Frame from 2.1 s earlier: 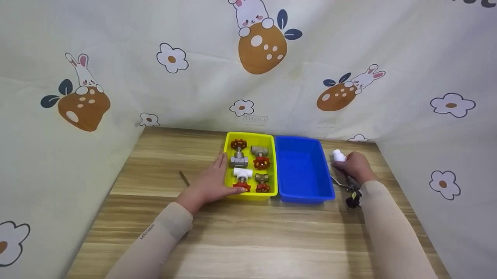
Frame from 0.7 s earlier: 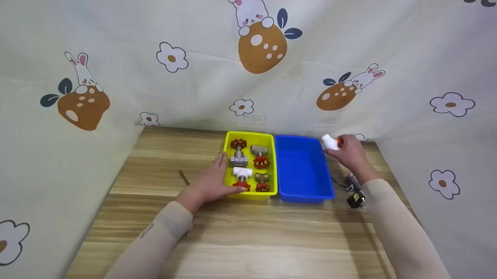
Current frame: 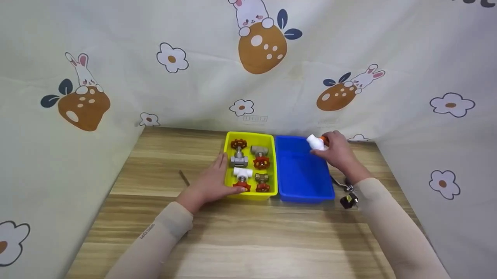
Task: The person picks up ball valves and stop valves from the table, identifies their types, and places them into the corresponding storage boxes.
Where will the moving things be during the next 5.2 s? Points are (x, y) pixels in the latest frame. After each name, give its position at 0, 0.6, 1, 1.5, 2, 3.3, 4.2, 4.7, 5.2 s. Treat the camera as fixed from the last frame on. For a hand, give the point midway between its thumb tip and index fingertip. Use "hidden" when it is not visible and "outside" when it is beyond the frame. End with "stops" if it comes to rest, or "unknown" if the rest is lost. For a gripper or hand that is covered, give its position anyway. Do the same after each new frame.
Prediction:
white plastic ball valve with orange lever: (318, 143) (308, 143) (302, 145) (297, 147) (293, 147) (289, 150) (287, 150) stops
right hand: (313, 147) (305, 147) (300, 148) (295, 149) (291, 150) (287, 155) (285, 159) (284, 161) (282, 163)

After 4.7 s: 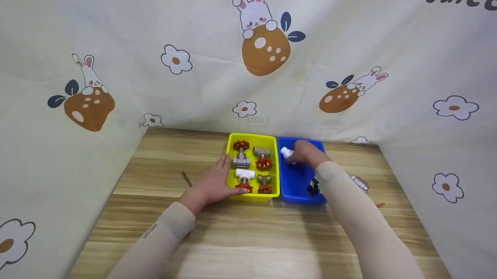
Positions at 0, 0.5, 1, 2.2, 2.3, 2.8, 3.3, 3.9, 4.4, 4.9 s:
right hand: (286, 163) (285, 165) (284, 165) (285, 164) (285, 165) (288, 163) (304, 147) (334, 159) (348, 178) (346, 190)

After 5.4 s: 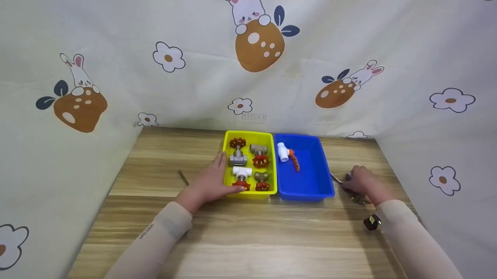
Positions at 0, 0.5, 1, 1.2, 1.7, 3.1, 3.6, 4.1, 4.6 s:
steel ball valve with long lever: (347, 180) (346, 180) (344, 178) (345, 176) (347, 173) (334, 161) (324, 162) (311, 165) (301, 168)
right hand: (344, 188) (343, 189) (341, 187) (343, 186) (346, 184) (332, 169) (321, 168) (309, 170) (300, 173)

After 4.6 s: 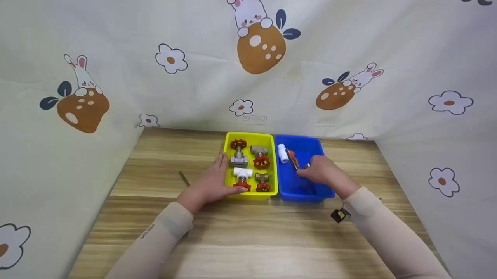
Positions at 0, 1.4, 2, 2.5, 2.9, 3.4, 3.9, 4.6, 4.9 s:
steel ball valve with long lever: (304, 167) (299, 181) (298, 184) (297, 184) (296, 183) (295, 183) stops
right hand: (300, 175) (290, 180) (286, 179) (284, 180) (282, 180) (283, 181) (285, 178) (297, 171) (310, 166)

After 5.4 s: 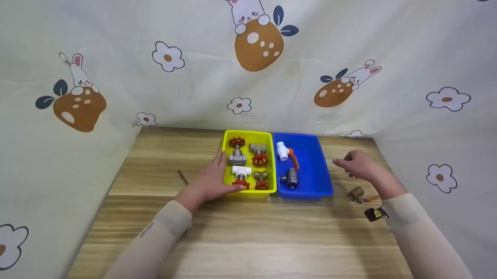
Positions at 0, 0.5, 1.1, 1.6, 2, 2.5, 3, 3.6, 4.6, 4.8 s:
brass ball valve with red lever: (356, 195) (356, 195) (356, 195) (354, 198) (353, 198) (354, 199) (353, 192) (353, 185) (351, 181) (351, 180)
right hand: (335, 168) (353, 180) (354, 196) (349, 199) (349, 200) (350, 202) (350, 202) (350, 194) (345, 189) (345, 189)

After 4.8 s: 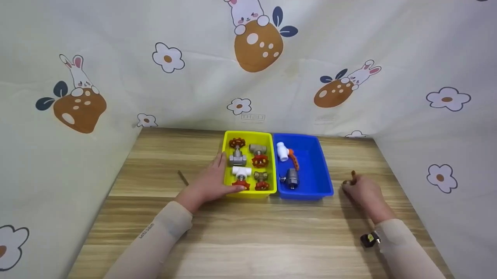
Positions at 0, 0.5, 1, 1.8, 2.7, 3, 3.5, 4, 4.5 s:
brass ball valve with red lever: (351, 181) (351, 178) (349, 169) (335, 161) (316, 152) (312, 150) (309, 149) (306, 149) (303, 151)
right hand: (345, 189) (344, 187) (340, 176) (329, 168) (311, 159) (307, 158) (305, 158) (303, 158) (300, 161)

